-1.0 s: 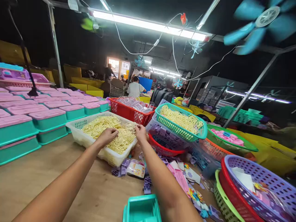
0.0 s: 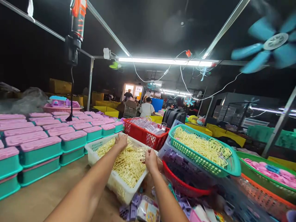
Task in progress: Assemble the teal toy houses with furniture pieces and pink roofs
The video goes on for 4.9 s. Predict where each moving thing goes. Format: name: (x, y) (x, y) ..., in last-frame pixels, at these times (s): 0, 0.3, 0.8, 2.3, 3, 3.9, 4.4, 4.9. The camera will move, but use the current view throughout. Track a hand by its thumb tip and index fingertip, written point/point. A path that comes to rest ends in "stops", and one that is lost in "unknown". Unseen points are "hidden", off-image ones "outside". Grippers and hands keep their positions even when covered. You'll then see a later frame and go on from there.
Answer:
bunch of yellow furniture frames: (141, 154) (142, 155) (128, 171) (136, 184) (189, 169) (211, 158) (198, 208) (191, 218)
left hand: (130, 138)/(128, 135) (130, 136)/(129, 134) (130, 167)/(129, 157) (131, 178)/(136, 170) (190, 162)/(195, 158) (199, 144)/(216, 150) (198, 195)/(207, 191) (197, 212)/(196, 203)
right hand: (145, 151)/(145, 152) (146, 151)/(147, 149) (167, 186)/(163, 182) (140, 176)/(144, 180) (207, 152)/(206, 154) (226, 160)/(219, 154) outside/(212, 197) outside

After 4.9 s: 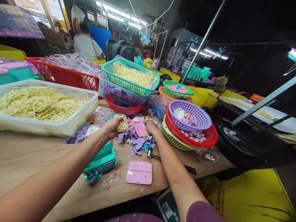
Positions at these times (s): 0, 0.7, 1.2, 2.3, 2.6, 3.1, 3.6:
bunch of yellow furniture frames: (122, 123) (124, 121) (120, 131) (100, 145) (98, 145) (99, 143) (99, 141)
small sticker card: (147, 125) (141, 117) (146, 125) (150, 125) stops
left hand: (125, 118)/(126, 115) (127, 116)/(133, 114) (119, 126)/(120, 122) (101, 139)/(100, 130) (96, 133)/(95, 138) (95, 131)/(95, 136) (94, 131)/(96, 133)
right hand: (146, 125)/(144, 124) (147, 115)/(147, 112) (144, 126)/(145, 128) (105, 155)/(105, 146) (126, 127)/(122, 126) (143, 123)/(144, 120) (147, 117)/(147, 118)

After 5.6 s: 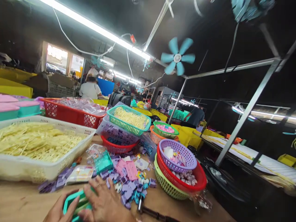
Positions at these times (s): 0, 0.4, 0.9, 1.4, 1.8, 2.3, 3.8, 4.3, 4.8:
teal toy house body: (79, 204) (88, 207) (87, 208) (85, 214) outside outside hidden hidden outside
pink roof panel: hidden outside (107, 202) (94, 191) (84, 204) (86, 199) hidden hidden outside
left hand: (79, 193)/(81, 189) (86, 194)/(84, 193) (87, 191)/(88, 189) (71, 190)/(90, 186) (84, 192)/(91, 184) (81, 191)/(89, 185) unknown
right hand: (84, 213)/(87, 183) outside/(120, 216) outside/(103, 190) (89, 217)/(91, 182) outside/(81, 187) outside/(81, 187) unknown

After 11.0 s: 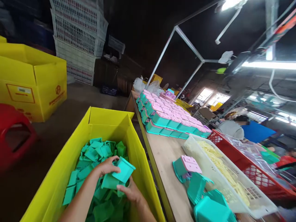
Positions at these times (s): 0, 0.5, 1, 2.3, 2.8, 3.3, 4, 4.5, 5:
teal house half shell: (213, 212) (213, 212) (213, 212) outside outside outside outside outside outside
bunch of teal house parts: (118, 175) (211, 211) outside outside stops
left hand: (119, 170)/(121, 160) outside unknown
right hand: (118, 188)/(121, 172) outside unknown

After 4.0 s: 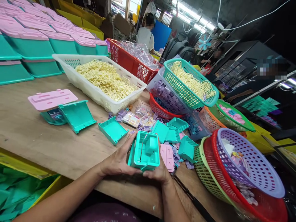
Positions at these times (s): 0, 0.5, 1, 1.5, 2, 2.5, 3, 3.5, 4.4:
teal house half with inner compartment: (148, 150) (147, 148) (147, 147) (145, 161) (145, 166) (140, 161) (134, 153) (140, 161) (141, 172)
teal house half shell: (133, 152) (133, 151) (135, 149) (135, 160) (137, 177) (133, 170) (131, 166) (135, 168) (135, 172)
left hand: (138, 172)/(136, 132) (140, 168)/(135, 133) (141, 164)/(140, 133) (133, 177)/(138, 143) (136, 187)/(145, 153) (135, 178)/(142, 148) (139, 171)/(138, 164) (150, 180)/(144, 173) (133, 207)/(134, 206)
right hand: (144, 177)/(154, 137) (146, 170)/(152, 137) unknown

